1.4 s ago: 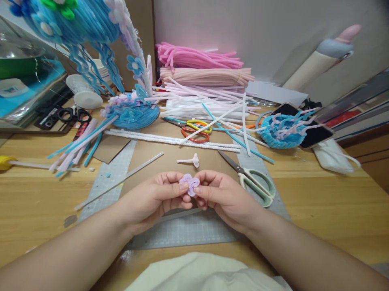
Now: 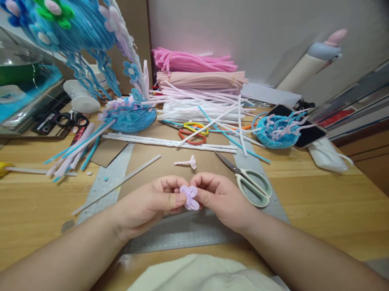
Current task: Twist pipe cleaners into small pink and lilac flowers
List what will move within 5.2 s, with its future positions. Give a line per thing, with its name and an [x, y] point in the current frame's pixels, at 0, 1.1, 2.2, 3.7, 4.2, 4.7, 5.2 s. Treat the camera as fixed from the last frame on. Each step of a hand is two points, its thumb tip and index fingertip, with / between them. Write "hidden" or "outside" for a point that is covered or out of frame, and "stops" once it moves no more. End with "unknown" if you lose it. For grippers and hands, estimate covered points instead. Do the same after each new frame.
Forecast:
lilac pipe cleaner flower: [190, 197] [186, 182] [185, 189] [191, 189] [190, 190] [192, 190] [190, 181]
left hand: [193, 197]/[190, 199] [191, 183]/[189, 183] [194, 187]/[188, 192] [191, 190]/[185, 197] [192, 192]/[189, 203] [189, 195]/[189, 209] [190, 182]/[186, 193]
right hand: [186, 190]/[192, 194] [184, 188]/[190, 192] [189, 189]/[196, 193] [185, 194]/[195, 191] [185, 193]/[190, 192] [186, 194]/[194, 191] [187, 187]/[189, 183]

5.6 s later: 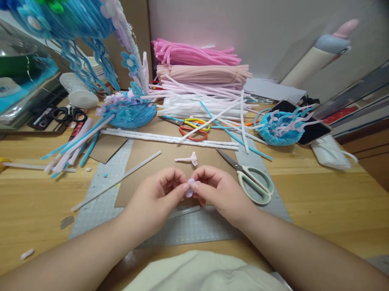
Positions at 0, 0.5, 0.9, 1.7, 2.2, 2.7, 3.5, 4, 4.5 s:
lilac pipe cleaner flower: [191, 187] [192, 189] [192, 193] [186, 183] [187, 183] [186, 183] [186, 180] [186, 186] [188, 183]
left hand: [194, 184]/[188, 190] [182, 195]/[193, 198] [183, 197]/[192, 200] [196, 186]/[190, 185] [195, 185]/[188, 186] [196, 184]/[190, 187] [192, 180]/[188, 183] [196, 186]/[189, 190] [194, 182]/[192, 184]
right hand: [189, 184]/[191, 184] [199, 192]/[194, 190] [202, 198]/[194, 197] [192, 187]/[194, 195] [191, 178]/[195, 187] [191, 188]/[188, 194] [190, 181]/[194, 185] [191, 189]/[196, 195] [191, 183]/[196, 187]

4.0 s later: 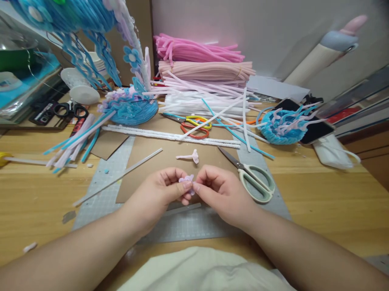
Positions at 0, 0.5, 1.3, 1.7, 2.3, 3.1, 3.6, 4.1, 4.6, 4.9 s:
lilac pipe cleaner flower: [187, 183] [190, 179] [193, 188] [193, 189] [189, 182] [192, 188] [188, 179] [189, 182] [191, 184] [191, 185]
left hand: [198, 182]/[191, 187] [195, 178]/[193, 181] [197, 186]/[195, 190] [199, 187]/[196, 194] [193, 182]/[196, 181] [195, 187]/[198, 188] [191, 179]/[190, 177] [193, 178]/[191, 181] [192, 181]/[195, 185] [194, 182]/[195, 188]
right hand: [192, 186]/[198, 192] [193, 180]/[198, 183] [198, 192]/[194, 191] [198, 194]/[196, 194] [198, 184]/[192, 181] [199, 191]/[195, 191] [200, 189]/[198, 179] [196, 188]/[192, 186] [198, 190]/[193, 185] [197, 189]/[192, 188]

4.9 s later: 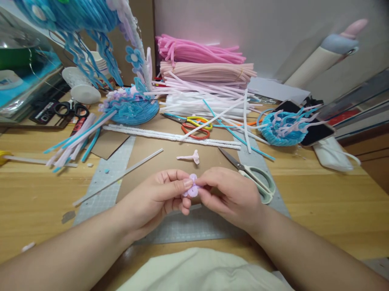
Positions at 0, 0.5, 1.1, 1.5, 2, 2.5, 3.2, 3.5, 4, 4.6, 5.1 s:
lilac pipe cleaner flower: [192, 186] [193, 190] [194, 188] [191, 179] [189, 183] [192, 185] [194, 187] [191, 177] [192, 184] [194, 179] [195, 181]
left hand: [196, 182]/[197, 188] [197, 185]/[197, 189] [200, 187]/[193, 187] [192, 177]/[189, 179] [195, 181]/[194, 183] [197, 183]/[193, 182] [199, 185]/[196, 185] [192, 178]/[191, 176] [197, 183]/[198, 186] [198, 180]/[193, 180] [197, 186]/[190, 192]
right hand: [199, 190]/[193, 189] [202, 191]/[196, 192] [201, 190]/[199, 194] [199, 193]/[198, 184] [199, 188]/[192, 188] [199, 190]/[195, 188] [201, 191]/[199, 188] [199, 189]/[197, 184] [198, 188]/[194, 186] [191, 180]/[197, 179] [190, 188]/[195, 187]

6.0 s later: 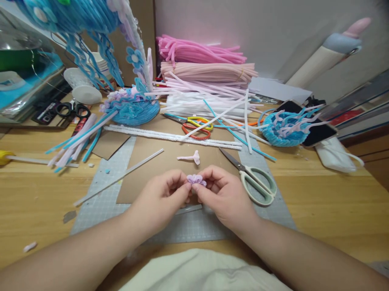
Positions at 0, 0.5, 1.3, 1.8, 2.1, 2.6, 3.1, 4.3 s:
left hand: [195, 185]/[191, 196] [194, 188]/[188, 196] [196, 183]/[194, 194] [193, 189]/[188, 202] [194, 185]/[191, 193] [193, 189]/[188, 200] [198, 182]/[194, 182] [194, 188]/[189, 197]

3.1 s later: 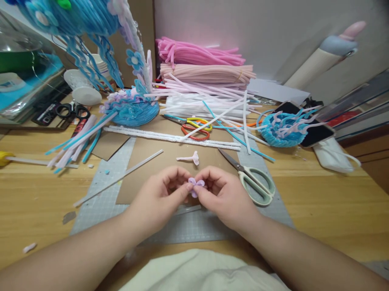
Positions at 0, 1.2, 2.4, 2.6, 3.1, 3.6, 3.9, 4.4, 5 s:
lilac pipe cleaner flower: [195, 186] [194, 186] [195, 186] [195, 187] [198, 178] [195, 182] [193, 185] [192, 181] [185, 178]
left hand: [197, 183]/[194, 183] [193, 189]/[188, 198] [193, 188]/[190, 203] [193, 190]/[184, 205] [189, 179]/[190, 195] [188, 182]/[194, 187] [188, 183]/[196, 187] [184, 180]/[192, 185] [141, 147]/[146, 146]
right hand: [192, 187]/[195, 183] [193, 191]/[193, 189] [190, 189]/[193, 185] [190, 192]/[194, 188] [196, 178]/[197, 173] [211, 167]/[202, 172] [203, 177]/[204, 174] [210, 168]/[208, 163] [242, 139]/[235, 134]

